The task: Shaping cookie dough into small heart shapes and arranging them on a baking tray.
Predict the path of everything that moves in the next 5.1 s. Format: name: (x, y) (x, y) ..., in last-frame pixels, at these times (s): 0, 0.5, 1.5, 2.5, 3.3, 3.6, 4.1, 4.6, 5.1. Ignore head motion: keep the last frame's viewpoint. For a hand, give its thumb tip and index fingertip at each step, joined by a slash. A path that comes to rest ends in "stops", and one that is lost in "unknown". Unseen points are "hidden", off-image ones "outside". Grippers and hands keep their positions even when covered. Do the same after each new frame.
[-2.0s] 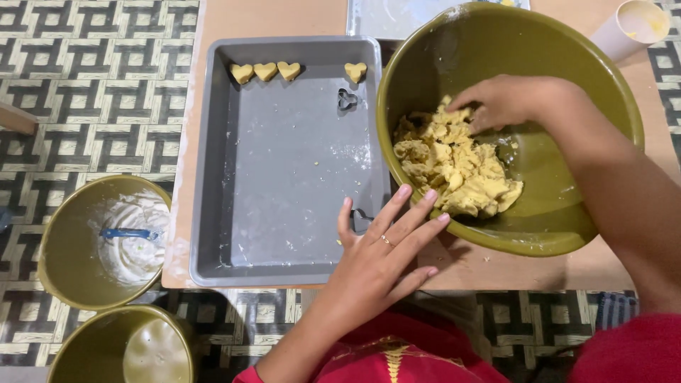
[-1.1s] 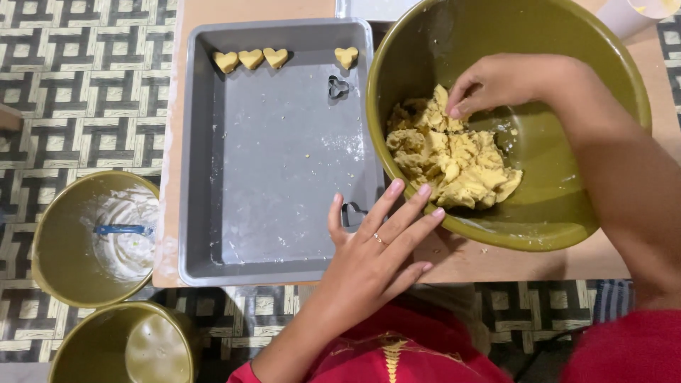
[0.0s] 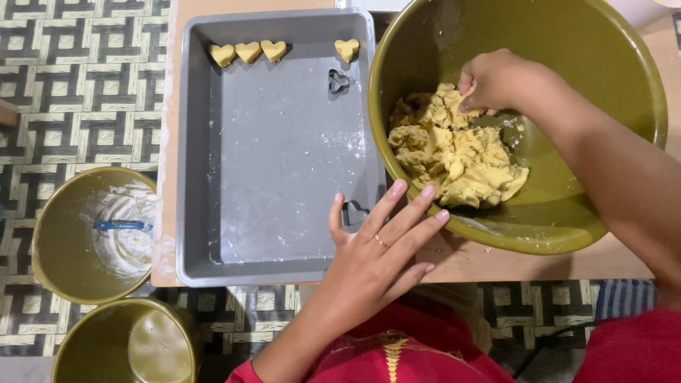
small piece of yellow cookie dough: (468, 97) (475, 98) (452, 79) (473, 85) (466, 86) (475, 92) (471, 97) (471, 115) (484, 107)
right hand: (460, 112)/(463, 101) (469, 113)/(460, 110) (456, 85)/(469, 95) (461, 90)/(472, 77) (461, 103)/(461, 95) (474, 79)/(467, 86) (460, 95)/(461, 94) (458, 119)/(468, 113) (475, 102)/(475, 104)

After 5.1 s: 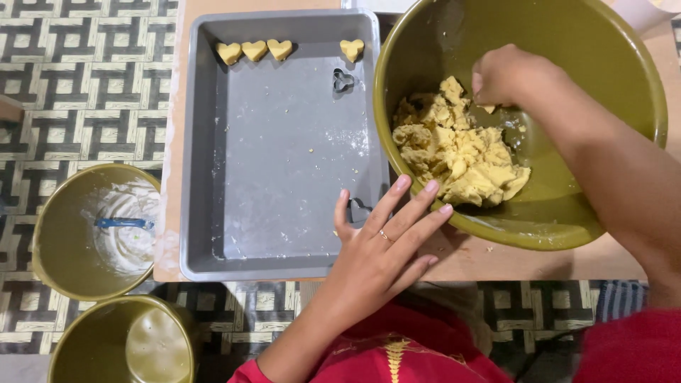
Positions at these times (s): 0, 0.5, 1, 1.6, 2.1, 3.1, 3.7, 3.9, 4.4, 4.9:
small piece of yellow cookie dough: (486, 106) (479, 98) (507, 39) (523, 20) (496, 26) (492, 44) (475, 84) (473, 89) (485, 94) (480, 93)
right hand: (477, 101)/(477, 103) (484, 121)/(479, 88) (506, 24)/(483, 45) outside/(501, 21) (491, 0)/(465, 20) (470, 7)/(473, 55) (467, 99)/(476, 93) (476, 102)/(479, 95) (488, 81)/(476, 90) (476, 116)/(481, 92)

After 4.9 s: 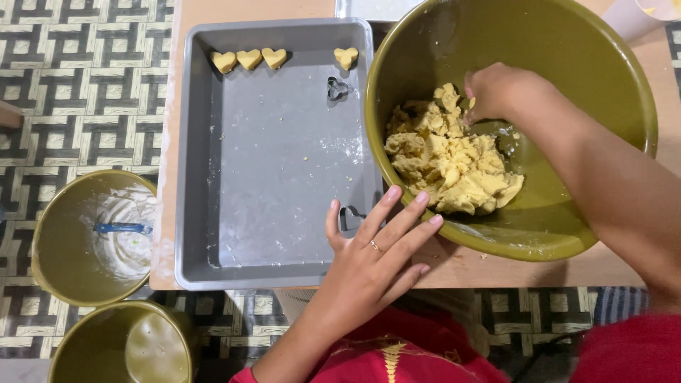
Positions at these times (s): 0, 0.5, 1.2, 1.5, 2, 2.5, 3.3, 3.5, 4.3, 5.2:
small piece of yellow cookie dough: (471, 103) (476, 72) (490, 50) (485, 56) (510, 32) (489, 36) (509, 43) (476, 35) (517, 23) (528, 7)
right hand: (467, 126)/(472, 101) (480, 78)/(470, 74) (473, 6)/(470, 45) (460, 13)/(472, 55) outside/(485, 46) outside/(471, 36) outside/(494, 42) (482, 6)/(439, 23) outside/(501, 31) outside/(508, 6)

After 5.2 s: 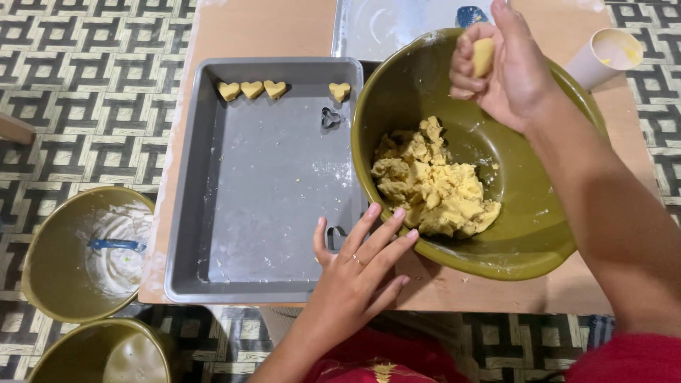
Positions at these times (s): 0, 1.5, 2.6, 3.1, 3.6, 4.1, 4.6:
small piece of yellow cookie dough: (482, 56) (437, 82) (432, 108) (430, 107) (424, 102) (423, 94) (421, 102)
right hand: (487, 11)/(466, 55) (424, 80)/(417, 70) (418, 101)/(418, 100) (414, 96)/(416, 98) (421, 92)/(413, 87) (421, 100)/(413, 79) (413, 101)/(410, 86)

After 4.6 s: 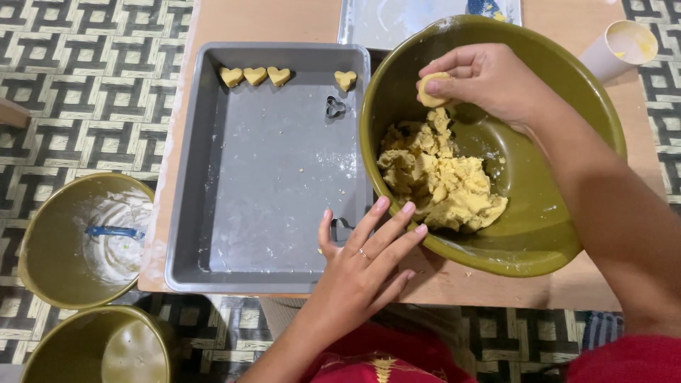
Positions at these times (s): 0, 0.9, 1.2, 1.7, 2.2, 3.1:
small piece of yellow cookie dough: (433, 89) (442, 81) (446, 80) (445, 84) (445, 83) (444, 76)
right hand: (425, 88)/(421, 73) (436, 74)/(431, 66) (439, 80)/(435, 68) (436, 81)/(436, 69) (440, 75)/(443, 67) (441, 69)/(447, 61)

